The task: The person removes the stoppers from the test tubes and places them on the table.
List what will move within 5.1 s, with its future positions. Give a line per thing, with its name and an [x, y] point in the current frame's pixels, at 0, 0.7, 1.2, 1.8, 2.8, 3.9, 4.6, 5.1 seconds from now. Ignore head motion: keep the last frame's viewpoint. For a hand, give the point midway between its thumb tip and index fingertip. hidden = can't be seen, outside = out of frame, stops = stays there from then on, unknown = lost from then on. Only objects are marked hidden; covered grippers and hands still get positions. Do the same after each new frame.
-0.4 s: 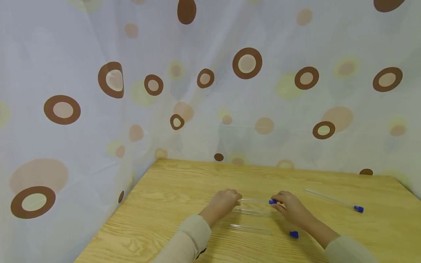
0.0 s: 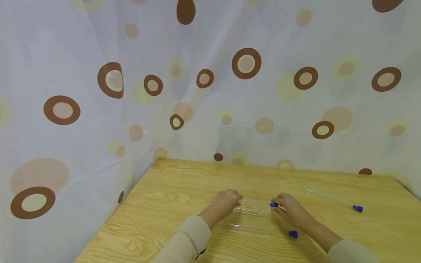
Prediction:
clear glass test tube: [251, 202] [250, 206] [250, 206] [250, 207] [251, 211] [252, 213] stops
blue stopper: [274, 205] [274, 209] [273, 209] [273, 210] [276, 214] [278, 216] stops
left hand: [244, 200] [243, 205] [242, 204] [242, 206] [242, 208] [245, 210] stops
right hand: [274, 202] [273, 208] [273, 209] [274, 210] [275, 214] [277, 215] [278, 218] [279, 220]

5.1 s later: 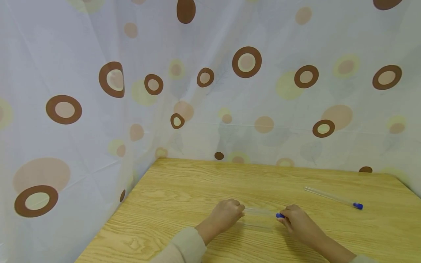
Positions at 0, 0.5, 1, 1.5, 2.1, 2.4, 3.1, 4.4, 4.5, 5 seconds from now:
clear glass test tube: [255, 213] [254, 212] [253, 212] [253, 212] [251, 212] [252, 211] [252, 211] [254, 205] [254, 204] [250, 200]
blue stopper: [280, 216] [279, 216] [280, 216] [279, 217] [278, 218] [278, 218] [279, 215] [283, 209] [284, 208] [288, 204]
left hand: [246, 209] [246, 208] [246, 207] [245, 208] [243, 207] [243, 208] [244, 207] [243, 201] [243, 201] [242, 198]
right hand: [280, 217] [280, 217] [278, 215] [278, 216] [277, 217] [279, 217] [280, 215] [282, 208] [283, 207] [287, 204]

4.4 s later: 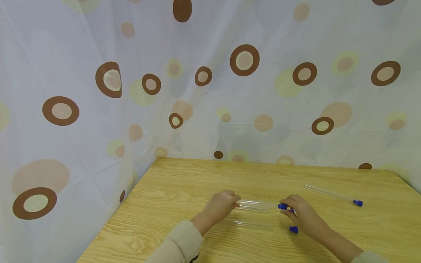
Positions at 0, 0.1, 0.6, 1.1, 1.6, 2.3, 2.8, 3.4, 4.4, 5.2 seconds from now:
clear glass test tube: [254, 204] [254, 203] [250, 198] [248, 196] [247, 194] [247, 194] [248, 195] [248, 197] stops
blue stopper: [283, 207] [284, 206] [288, 202] [289, 199] [289, 197] [287, 196] [288, 199] stops
right hand: [282, 206] [283, 205] [287, 202] stops

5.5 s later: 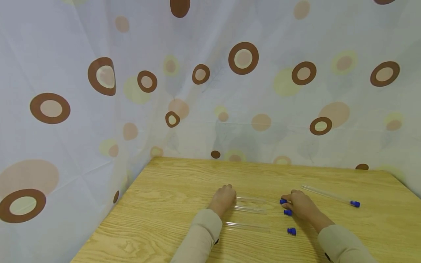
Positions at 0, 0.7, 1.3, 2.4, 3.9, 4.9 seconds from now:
left hand: [238, 199] [239, 199] [240, 198] [240, 197] [252, 198] [267, 200]
right hand: [283, 200] [285, 200] [285, 201] [286, 202] [304, 200] [322, 200]

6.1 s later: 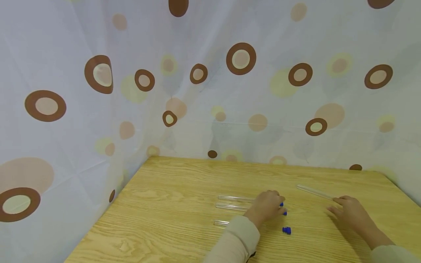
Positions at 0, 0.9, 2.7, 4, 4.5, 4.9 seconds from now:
clear test tube with blue stopper: [325, 195] [325, 195] [325, 196] [325, 201] [323, 204] [320, 204]
left hand: [286, 204] [301, 211] [308, 214] [300, 207] [296, 205] [295, 204]
right hand: [329, 201] [340, 202] [343, 205] [343, 208] [343, 212] [338, 210]

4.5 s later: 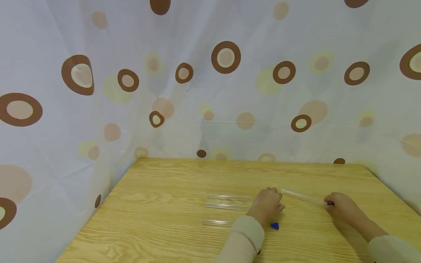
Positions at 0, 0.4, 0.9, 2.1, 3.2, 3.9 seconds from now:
clear test tube with blue stopper: [309, 198] [306, 197] [305, 199] [292, 198] [282, 200] [276, 198]
left hand: [284, 200] [282, 199] [282, 197] [274, 195] [271, 198] [266, 197]
right hand: [328, 205] [323, 203] [322, 205] [306, 201] [296, 201] [291, 199]

